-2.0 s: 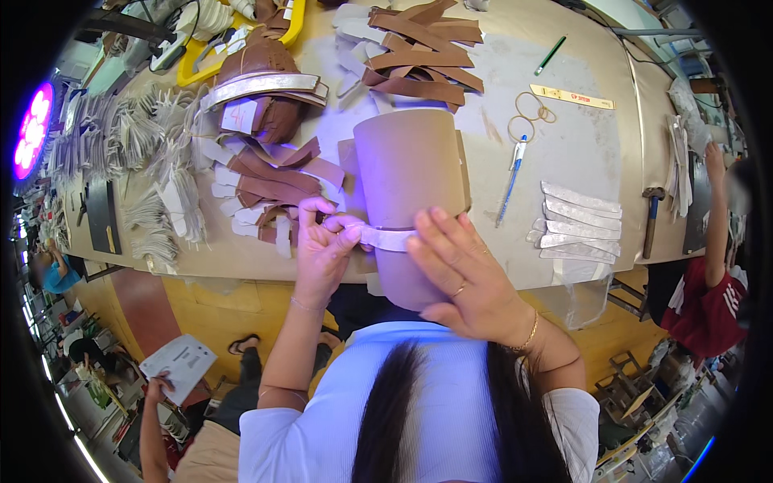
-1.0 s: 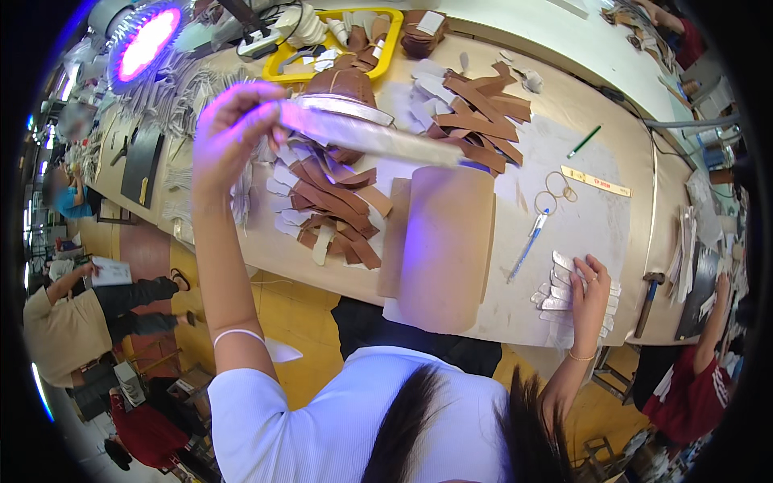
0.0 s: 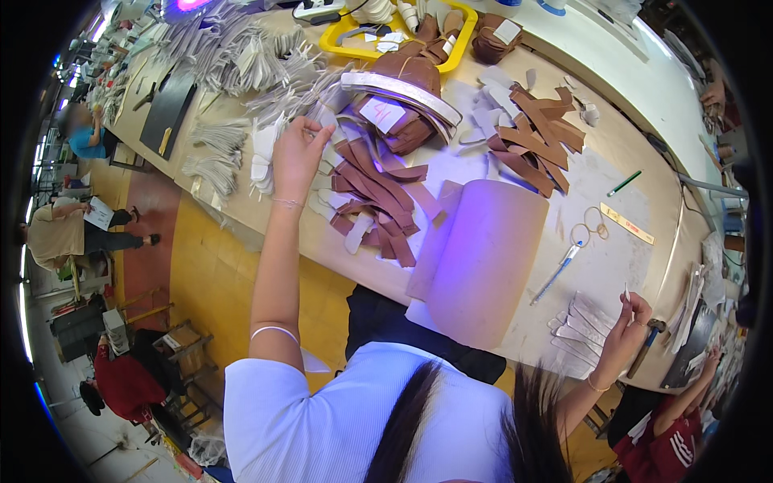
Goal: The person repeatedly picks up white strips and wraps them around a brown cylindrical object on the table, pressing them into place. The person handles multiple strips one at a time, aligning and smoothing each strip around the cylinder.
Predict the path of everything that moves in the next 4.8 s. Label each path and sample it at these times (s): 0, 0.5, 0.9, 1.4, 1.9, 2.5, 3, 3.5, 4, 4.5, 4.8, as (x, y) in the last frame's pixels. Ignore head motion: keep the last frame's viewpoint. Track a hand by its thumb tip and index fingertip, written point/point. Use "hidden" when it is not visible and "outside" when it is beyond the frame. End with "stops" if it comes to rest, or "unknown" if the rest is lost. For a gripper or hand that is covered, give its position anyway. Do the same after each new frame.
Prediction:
brown strip with grey tab: (372, 173) (370, 160) (367, 163) (354, 156) (351, 121) (495, 293) (480, 277) (486, 283) (492, 289) (485, 293) (486, 295)
shiny white strip: (627, 293) (629, 300) (624, 297) (617, 293) (617, 284) (577, 303) (479, 289) (473, 286) (489, 295) (484, 296) (482, 297)
left hand: (329, 131)/(320, 132) (320, 120)/(322, 111) (315, 124)/(320, 120) (318, 131)/(318, 126) (301, 117)/(310, 96) (456, 257)/(462, 254) (457, 262)/(470, 260) (459, 280)/(469, 263) (450, 272)/(458, 257) (450, 273)/(446, 244) (448, 275)/(439, 241)
right hand: (628, 303)/(628, 299) (630, 310)/(629, 306) (625, 309)/(626, 307) (619, 308)/(620, 307) (620, 303)/(622, 298) (588, 315)/(586, 310) (486, 288)/(492, 294) (485, 290)/(492, 293) (494, 302)/(504, 298) (493, 300)/(507, 304) (494, 304)/(516, 300)

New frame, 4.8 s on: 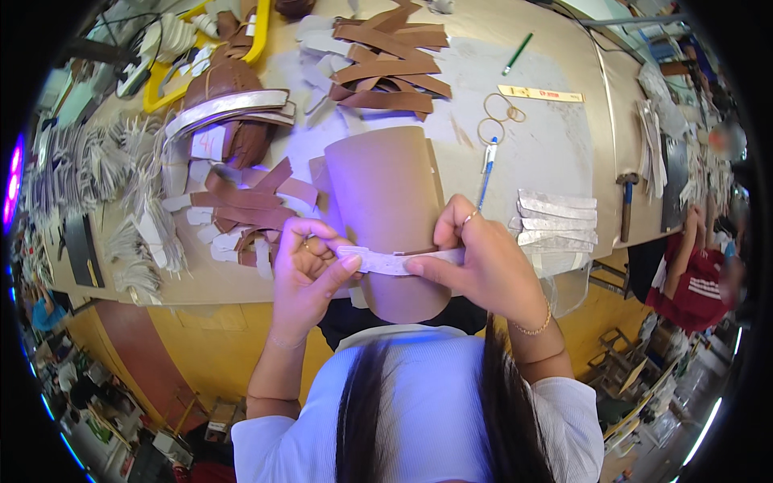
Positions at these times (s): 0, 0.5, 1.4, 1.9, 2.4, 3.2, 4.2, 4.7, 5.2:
brown strip with grey tab: (414, 251) (404, 255) (391, 257) (389, 253) (383, 247) (376, 239) hidden hidden hidden
shiny white strip: (401, 264) (401, 268) (389, 268) (387, 263) (375, 260) (382, 251) (206, 104) (216, 100) (216, 100)
shiny white strip: hidden hidden hidden hidden hidden hidden (542, 200) (596, 188) (646, 213)
left hand: (354, 259)/(328, 231) (332, 258)/(307, 233) (326, 262)/(304, 231) (328, 260)/(306, 232) (328, 266)/(305, 241) (309, 253)/(296, 224) (144, 130)/(147, 115) (168, 167)/(170, 171) (210, 182)/(207, 190)
right hand: (418, 265)/(442, 246) (452, 255)/(460, 251) (436, 243)/(433, 208) (437, 259)/(439, 243) (408, 317)/(409, 248) (502, 235)/(510, 194) (545, 212)/(552, 205) (600, 191)/(603, 184) (661, 220)/(672, 218)

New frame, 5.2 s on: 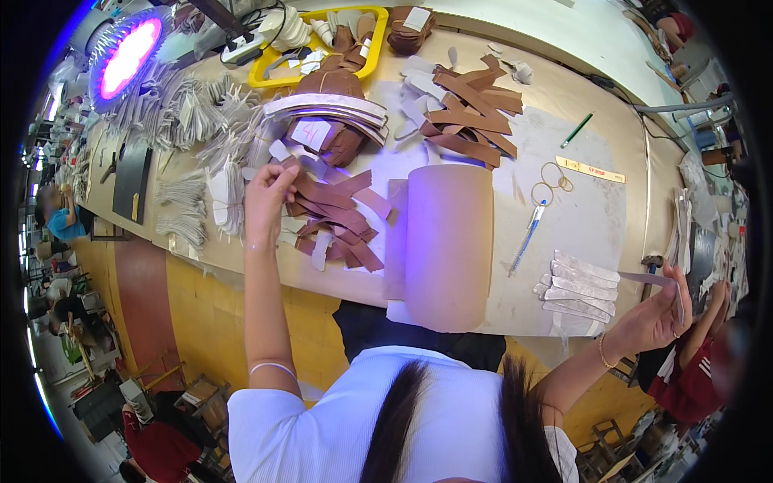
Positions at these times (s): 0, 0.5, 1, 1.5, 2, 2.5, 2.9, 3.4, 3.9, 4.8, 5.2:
brown strip with grey tab: (320, 192) (329, 225) (460, 267) (469, 263) hidden hidden hidden (464, 258) (463, 262) stops
shiny white strip: (658, 280) (656, 289) (529, 269) (454, 278) (436, 262) (437, 262) (442, 264) (453, 269) (452, 272) stops
left hand: (292, 169)/(286, 175) (279, 218)/(279, 187) (434, 266)/(431, 243) (425, 265)/(427, 241) (416, 269)/(422, 243) (420, 266)/(427, 243) (416, 260)/(420, 240) (410, 259)/(415, 237) (407, 258)/(413, 249) (404, 260)/(396, 238) (405, 263)/(397, 235)
right hand: (670, 287)/(680, 286) (668, 300)/(676, 295) (537, 276)/(534, 261) (464, 278)/(470, 272) (447, 263)/(455, 259) (451, 265)/(459, 262) (455, 269)/(462, 259) (469, 273)/(473, 249) (466, 274)/(470, 252) (467, 273)/(475, 252) (466, 279)/(475, 258)

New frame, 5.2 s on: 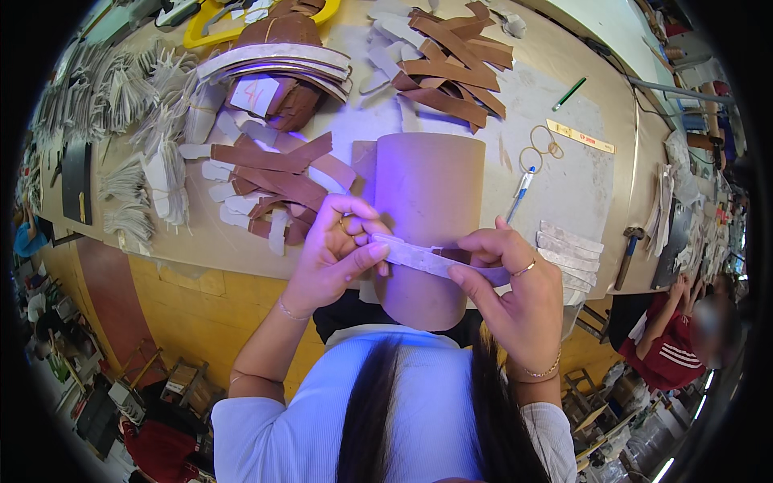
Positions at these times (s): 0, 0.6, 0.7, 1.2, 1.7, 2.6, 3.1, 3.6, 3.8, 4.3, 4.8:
brown strip with grey tab: (452, 254) (450, 249) (449, 251) (439, 245) (422, 246) (413, 247) (446, 226) (426, 238) (433, 239) hidden hidden
shiny white strip: (437, 264) (436, 262) (434, 262) (430, 257) (417, 258) (408, 258) (447, 239) (419, 248) (425, 248) (422, 247) (275, 47)
left hand: (381, 249)/(369, 214) (381, 247)/(363, 216) (382, 247)/(362, 218) (353, 245)/(331, 213) (355, 232)/(337, 209) (357, 232)/(340, 212) (343, 224)/(320, 204) (362, 233)/(339, 205) (353, 231)/(333, 202) (304, 220)/(305, 195) (200, 57)/(210, 46)
right hand: (457, 270)/(469, 247) (458, 262)/(471, 245) (456, 261)/(472, 241) (474, 270)/(488, 258) (455, 252)/(472, 248) (464, 245)/(462, 229) (376, 331)/(392, 248) (470, 286)/(489, 216) (500, 258)/(521, 200) (508, 261)/(550, 191) (570, 258)/(579, 228)

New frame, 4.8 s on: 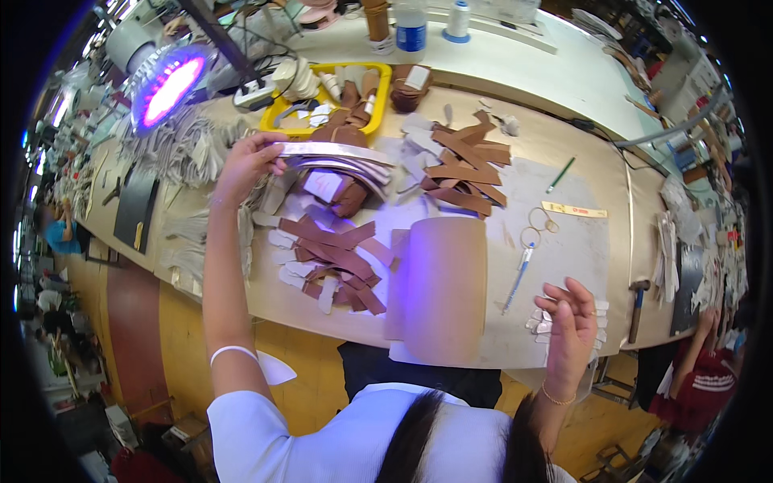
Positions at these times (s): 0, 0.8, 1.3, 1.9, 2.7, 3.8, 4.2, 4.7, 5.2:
brown strip with grey tab: (316, 234) (316, 234) (356, 317) (432, 299) hidden (461, 313) (459, 313) (451, 313) (432, 313)
shiny white strip: hidden hidden (571, 315) (601, 316) (438, 306) (449, 315) stops
left hand: (280, 145)/(286, 138) (246, 225)/(241, 229) (240, 296)/(231, 278) (391, 291)/(389, 274) (400, 287)/(418, 291) (403, 309)/(411, 294) (403, 305)/(407, 291) (404, 303)/(386, 280) (390, 300)/(375, 279)
right hand: (560, 305)/(566, 280) (596, 302)/(598, 294) (557, 323)/(560, 315) (588, 311)/(591, 308) (446, 308)/(454, 305) (468, 311)/(471, 290) (465, 309)/(470, 289) (464, 311)/(482, 290) (490, 304)/(496, 307)

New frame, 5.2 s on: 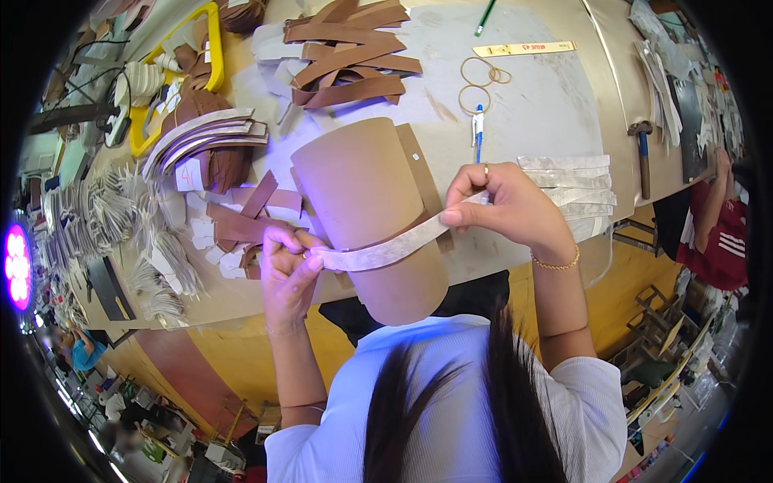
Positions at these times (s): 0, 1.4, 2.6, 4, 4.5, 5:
shiny white strip: (393, 250) (395, 246) (346, 272) (164, 146) stops
brown strip with grey tab: hidden hidden hidden (226, 225) (446, 276) (348, 252)
shiny white strip: hidden hidden (559, 169) (637, 148) (641, 166) (378, 264)
left hand: (320, 260)/(294, 242) (321, 263)/(296, 243) (236, 303)/(227, 294) (185, 208)/(184, 214) (344, 280)/(336, 263) (338, 262)/(348, 237)
right hand: (442, 219)/(455, 216) (473, 217)/(468, 162) (554, 188)/(555, 171) (633, 166)/(636, 155) (633, 193)/(659, 166) (397, 260)/(409, 251)

